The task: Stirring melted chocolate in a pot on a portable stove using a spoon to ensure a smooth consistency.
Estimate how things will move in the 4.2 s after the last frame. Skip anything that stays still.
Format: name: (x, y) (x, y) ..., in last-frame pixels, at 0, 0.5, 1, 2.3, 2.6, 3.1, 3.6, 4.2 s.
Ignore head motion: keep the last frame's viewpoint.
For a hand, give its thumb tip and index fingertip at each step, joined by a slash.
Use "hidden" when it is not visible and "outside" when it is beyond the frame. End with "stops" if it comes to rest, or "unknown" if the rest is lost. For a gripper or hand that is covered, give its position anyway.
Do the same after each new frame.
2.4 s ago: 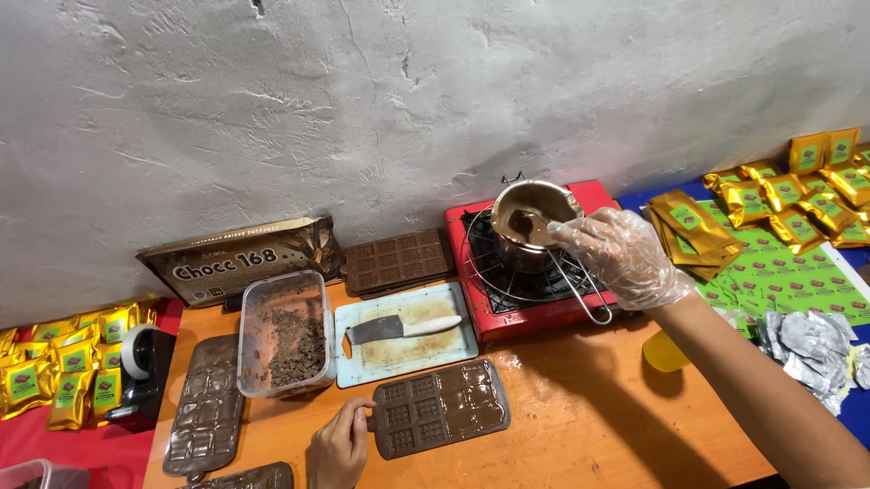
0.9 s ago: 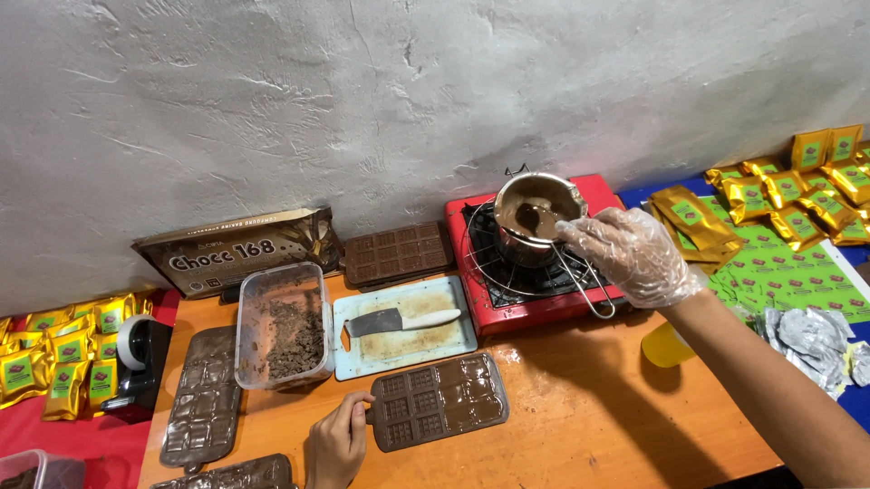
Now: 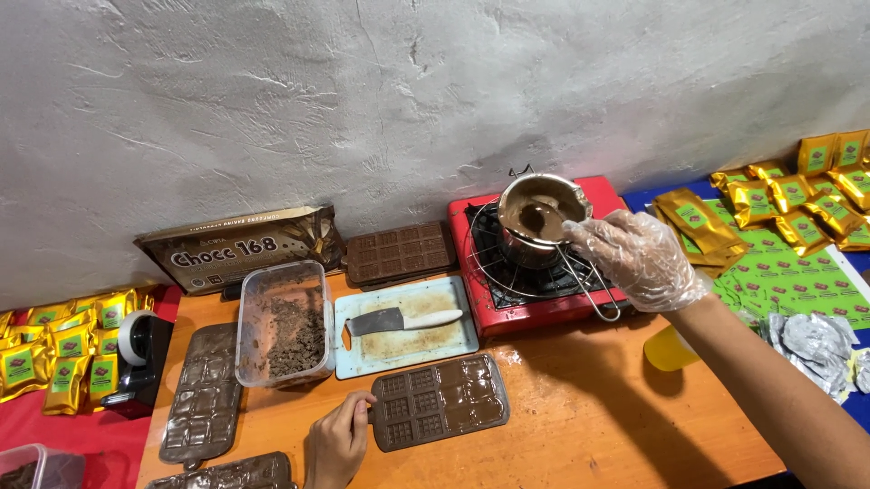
metal spoon: (556, 230) (558, 231) (560, 227) (572, 225) (575, 225) (577, 229) stops
right hand: (592, 232)/(567, 226) (597, 231)/(567, 226) (582, 238)/(570, 226) (606, 236)/(582, 232) (599, 245)/(585, 231) (614, 239)/(588, 231) (631, 240)/(595, 236) (617, 251)/(592, 240)

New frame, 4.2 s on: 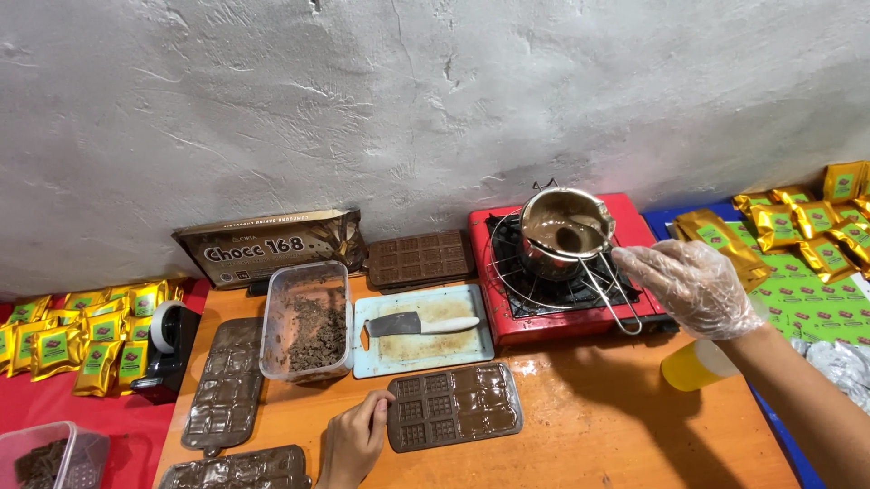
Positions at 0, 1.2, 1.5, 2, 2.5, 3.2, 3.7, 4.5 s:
metal spoon: (602, 242) (602, 238) (602, 242) (604, 243) (603, 243) (611, 238) (628, 241) (640, 240)
right hand: (638, 263)/(614, 251) (640, 259)/(615, 249) (652, 255)/(617, 250) (639, 263)/(620, 251) (635, 269)/(621, 258) (675, 249)/(657, 245) (696, 266)/(678, 258) (702, 264)/(688, 262)

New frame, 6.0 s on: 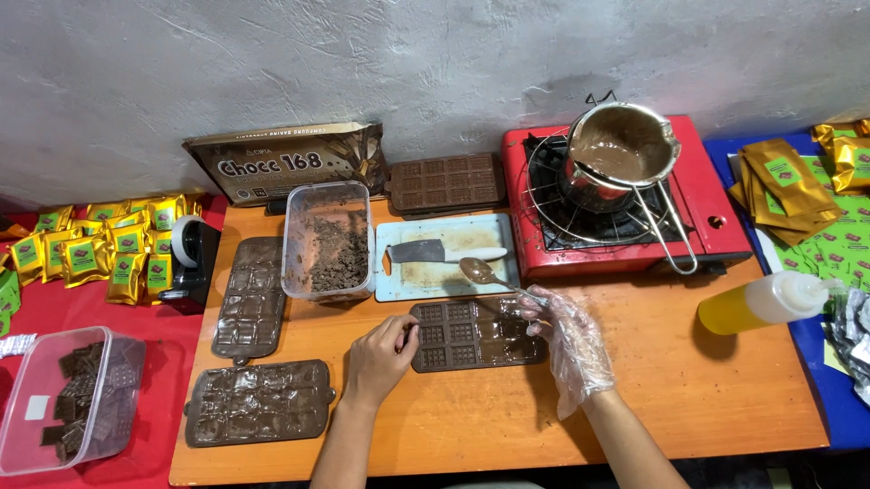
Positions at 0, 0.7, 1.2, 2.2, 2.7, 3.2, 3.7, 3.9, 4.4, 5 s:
metal spoon: (500, 281) (464, 283) (465, 273) (350, 219) (349, 234) (359, 236) (358, 230) (357, 234) (354, 234) (355, 246)
left hand: (414, 331)/(415, 326) (439, 329)/(448, 327) (410, 330)/(415, 325) (362, 322)/(350, 301) (319, 301)/(312, 290) (294, 285)/(283, 259) (282, 270)/(280, 249) (283, 274)/(280, 251) (284, 271)/(279, 252) (396, 329)/(397, 319)
right hand: (551, 301)/(533, 289) (499, 322)/(488, 303) (508, 297)/(500, 281) (376, 216)/(360, 212) (366, 233)/(358, 231) (377, 247)/(366, 237) (375, 256)/(357, 232) (384, 264)/(359, 244) (398, 276)/(352, 254) (634, 296)/(621, 298)

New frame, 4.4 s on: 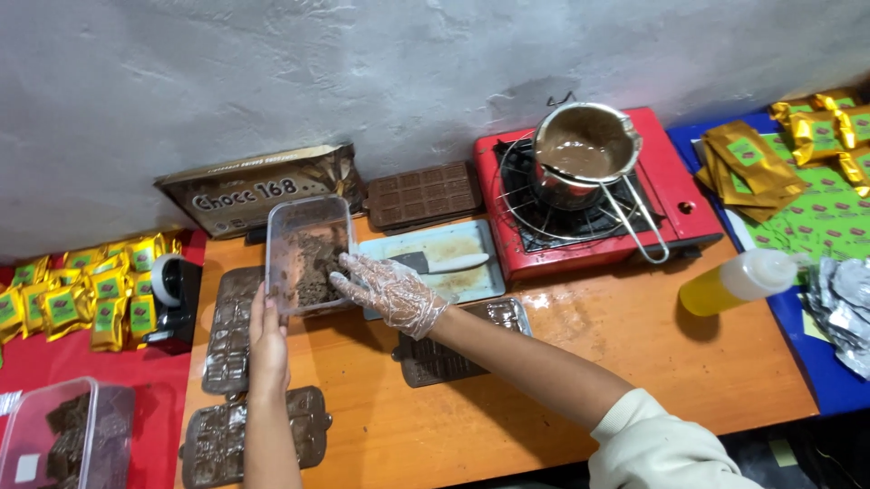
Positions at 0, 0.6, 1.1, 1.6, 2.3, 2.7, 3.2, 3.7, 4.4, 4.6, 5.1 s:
steel melting pot with wire handle: (585, 149) (585, 149) (585, 149) (585, 149) (585, 153) (584, 152) (588, 148) (604, 131) (606, 128) (604, 123) (606, 133)
left hand: (267, 303)/(261, 283) (384, 349)/(384, 339) (409, 367)/(400, 346) (415, 362)/(407, 342) (414, 361)/(407, 344) (414, 360)/(406, 344) (414, 360)/(406, 344) (415, 361)/(407, 344) (417, 361)/(408, 347) (410, 361)/(409, 347) (414, 360)/(402, 356)
right hand: (384, 295)/(333, 278) (609, 295)/(598, 297) (545, 341)/(539, 324) (607, 282)/(580, 281) (622, 224)/(612, 239) (616, 222)/(624, 247) (616, 228)/(605, 246) (632, 217)/(646, 243) (639, 211)/(655, 231) (646, 203)/(656, 241) (650, 210)/(657, 245)

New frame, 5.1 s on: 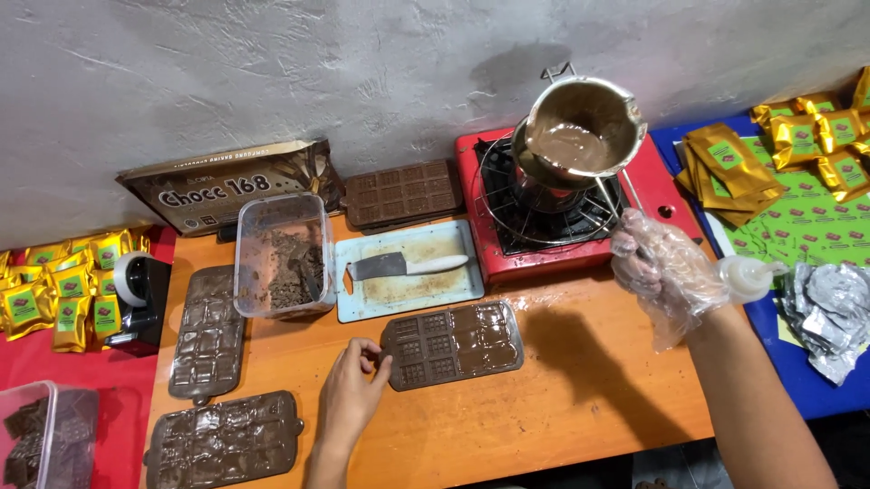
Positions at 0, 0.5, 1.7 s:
half-filled brown silicone chocolate mold: (451, 345) (451, 345) (428, 340)
left hand: (388, 361)/(377, 358) (375, 358)/(371, 355) (358, 347)/(357, 335)

